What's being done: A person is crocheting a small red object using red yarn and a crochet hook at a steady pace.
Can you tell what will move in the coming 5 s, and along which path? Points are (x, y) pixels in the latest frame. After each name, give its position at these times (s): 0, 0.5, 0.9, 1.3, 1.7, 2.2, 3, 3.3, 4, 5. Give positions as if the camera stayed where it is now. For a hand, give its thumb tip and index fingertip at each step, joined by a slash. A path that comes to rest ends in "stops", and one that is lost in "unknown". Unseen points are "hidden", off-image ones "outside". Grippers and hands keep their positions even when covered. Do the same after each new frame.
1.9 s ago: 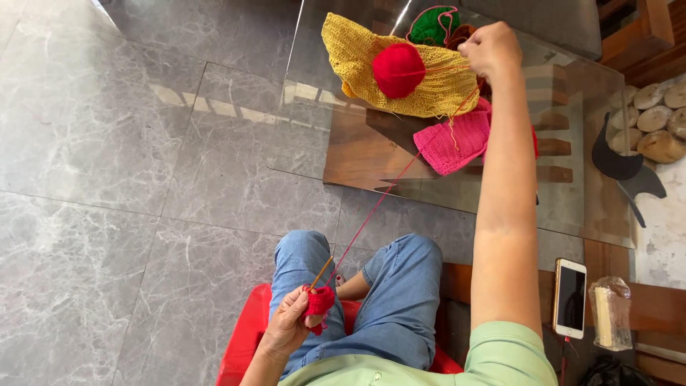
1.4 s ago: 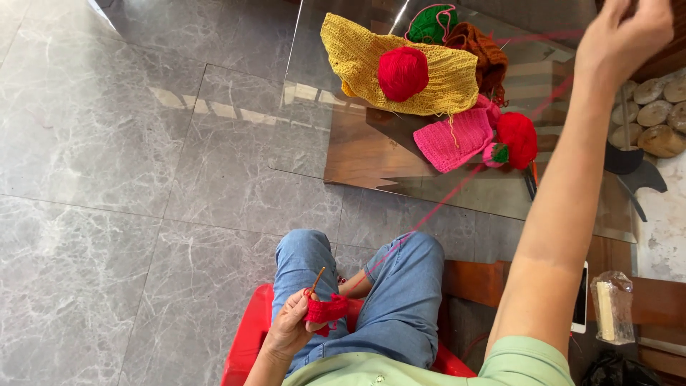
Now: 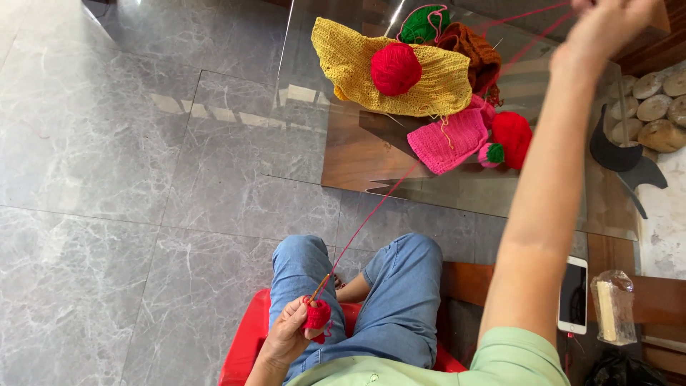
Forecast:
orange crochet hook: (320, 286) (319, 285) (321, 282) (322, 287) (325, 286) (325, 282) outside outside outside outside
small red crochet piece: (317, 315) (317, 316) (319, 310) (318, 313) (321, 314) (320, 316) outside outside outside outside
round red yarn ball: (396, 70) (398, 70) (398, 67) (395, 67) (396, 68) (394, 69) (417, 184) stops
left hand: (305, 306)/(313, 312) (305, 306)/(314, 310) (307, 300)/(313, 308) (309, 303)/(314, 312) (310, 305)/(316, 311) (311, 302)/(313, 314) outside outside outside outside
right hand: outside (514, 85)/(535, 71) (431, 92)/(427, 73) (476, 10)/(474, 15) outside outside/(684, 47) outside/(403, 359) outside outside outside

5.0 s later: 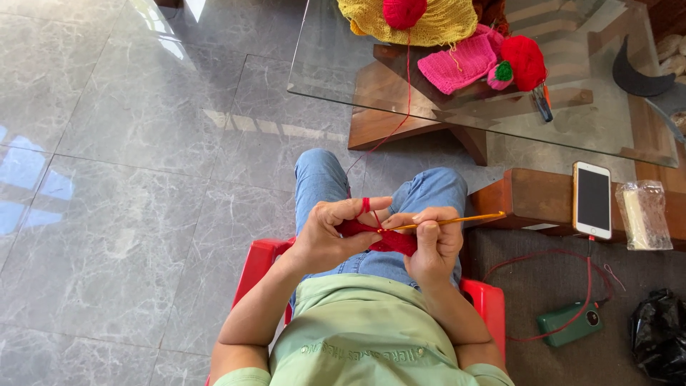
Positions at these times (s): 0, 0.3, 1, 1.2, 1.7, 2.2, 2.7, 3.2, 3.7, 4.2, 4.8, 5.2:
orange crochet hook: (442, 222) (440, 229) (408, 264) (415, 258) (449, 240) (429, 230) (419, 242) (420, 247) (457, 251) (454, 240) (423, 236) (407, 248)
small red crochet piece: (384, 238) (382, 237) (381, 230) (373, 232) (385, 242) (387, 234) (383, 245) (384, 246) (394, 254) (392, 256) (389, 240) (369, 237)
left hand: (383, 238)/(389, 203) (379, 236)/(387, 210) (393, 236)/(388, 191) (391, 246)/(388, 193) (377, 233)/(376, 221) (392, 235)/(361, 166) (390, 247)/(356, 165) (393, 251)/(359, 162) (390, 255)/(375, 173) (383, 251)/(385, 188) (390, 237)/(374, 176) (387, 237)/(361, 174)
right hand: (432, 220)/(423, 219) (419, 227)/(411, 224) (390, 248)/(388, 241) (392, 252)/(392, 243) (440, 234)/(426, 236) (410, 223)/(403, 221) (404, 238)/(395, 234) (404, 242)/(396, 236) (445, 251)/(432, 243) (451, 245)/(436, 242) (407, 232)/(411, 228) (386, 238)/(388, 239)

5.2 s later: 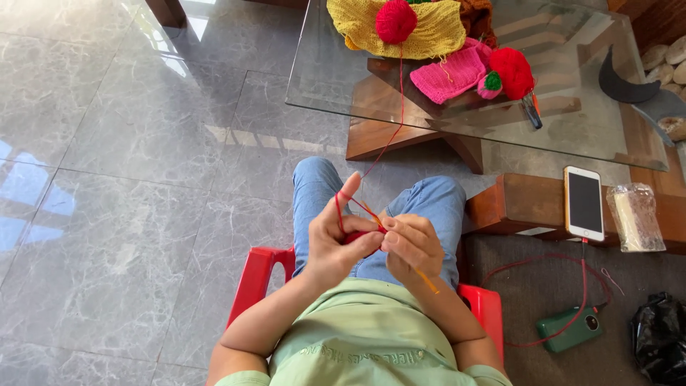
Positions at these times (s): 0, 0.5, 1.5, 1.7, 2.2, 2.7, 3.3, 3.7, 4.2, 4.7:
orange crochet hook: (401, 248) (427, 243) (427, 222) (417, 229) (427, 234) (435, 227) (427, 269) (445, 254) (406, 257) (447, 257)
small red crochet piece: (364, 237) (382, 246) (365, 236) (372, 238) (386, 242) (383, 242) (369, 240) (380, 243) (375, 242) (382, 244)
left hand: (382, 237)/(356, 177) (379, 241)/(366, 186) (372, 227)/(366, 191) (388, 235)/(372, 198) (388, 244)/(370, 178) (382, 245)/(381, 190) (372, 233)/(379, 208) (380, 232)/(376, 200) (388, 248)/(375, 191) (377, 240)/(371, 193)
right hand: (381, 238)/(383, 239) (414, 240)/(410, 235) (429, 222)/(418, 219) (406, 225)/(396, 223) (429, 232)/(418, 227) (438, 226)/(427, 225) (399, 255)/(400, 247) (426, 247)/(416, 240) (390, 255)/(388, 244) (433, 253)/(422, 248)

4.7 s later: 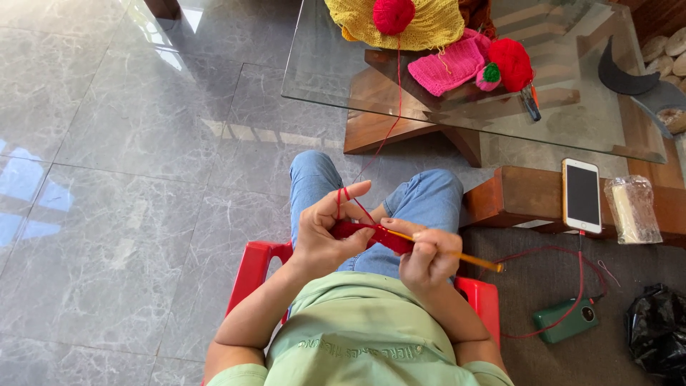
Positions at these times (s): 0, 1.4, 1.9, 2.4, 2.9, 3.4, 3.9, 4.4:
orange crochet hook: (443, 249) (436, 238) (438, 228) (417, 236) (401, 245) (433, 237) (431, 227) (412, 248)
small red crochet piece: (377, 236) (383, 238) (382, 247) (379, 238) (363, 234) (373, 239) (368, 246) (375, 228)
left hand: (372, 232)/(366, 184) (379, 243)/(356, 170) (371, 243)/(371, 186) (387, 238)/(371, 179) (384, 237)/(365, 180) (374, 242)/(371, 183) (374, 246)/(377, 194) (386, 234)/(370, 179)
right hand: (429, 245)/(418, 239) (432, 236)/(417, 232) (442, 228)/(425, 230) (408, 231)/(400, 224) (384, 235)/(386, 230) (426, 237)/(412, 229) (434, 229)/(417, 226) (396, 243)/(393, 229)

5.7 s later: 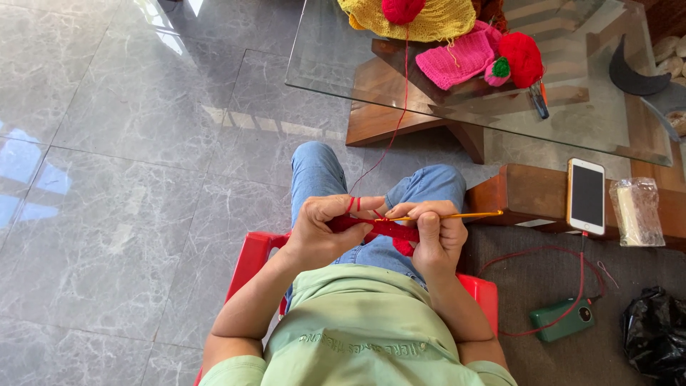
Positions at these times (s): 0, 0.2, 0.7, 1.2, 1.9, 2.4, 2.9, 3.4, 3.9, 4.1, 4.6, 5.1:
orange crochet hook: (442, 217) (441, 231) (408, 241) (444, 231) (431, 213) (436, 214) (443, 221) (417, 245) (427, 229) (443, 240) (449, 240) (446, 228)
small red crochet piece: (382, 229) (382, 229) (377, 229) (383, 230) (394, 230) (396, 234) (397, 239) (371, 227) (380, 233) (380, 232) (371, 239) (383, 236)
left hand: (372, 229)/(381, 206) (369, 224)/(382, 203) (385, 224)/(371, 177) (372, 226)/(376, 206) (381, 216)/(381, 199) (338, 194)/(328, 232) (354, 214)/(343, 225) (390, 235)/(368, 167) (386, 234)/(368, 167) (386, 235)/(366, 164) (373, 238)/(372, 182) (389, 244)/(384, 184)
right hand: (430, 214)/(415, 219) (418, 225)/(405, 225) (393, 238)/(392, 225) (439, 226)/(419, 229) (431, 209)/(414, 213) (441, 211)/(424, 215) (449, 216)/(430, 221) (395, 237)/(391, 226) (425, 229)/(405, 222) (439, 242)/(417, 232) (444, 242)/(422, 239) (450, 233)/(425, 231)

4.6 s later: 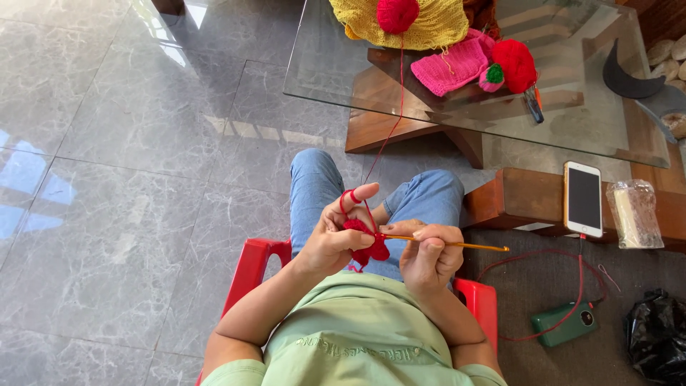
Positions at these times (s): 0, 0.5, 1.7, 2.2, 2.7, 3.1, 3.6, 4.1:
orange crochet hook: (445, 242) (442, 231) (441, 247) (434, 237) (443, 223) (422, 229) (429, 246) (436, 224)
small red crochet piece: (369, 242) (380, 240) (375, 234) (364, 253) (394, 237) (385, 243) (382, 240) (380, 236)
left hand: (370, 242)/(369, 186) (386, 247)/(381, 188) (380, 239)/(376, 190) (364, 249)/(374, 222) (369, 244)/(358, 243) (371, 278)/(349, 156) (388, 249)/(356, 162) (376, 248)/(358, 163)
right hand: (440, 245)/(418, 242) (446, 235)/(422, 234) (431, 249)/(415, 236) (440, 239)/(419, 238) (452, 218)/(433, 221) (421, 225)/(405, 231) (426, 244)/(411, 236) (442, 223)/(424, 225)

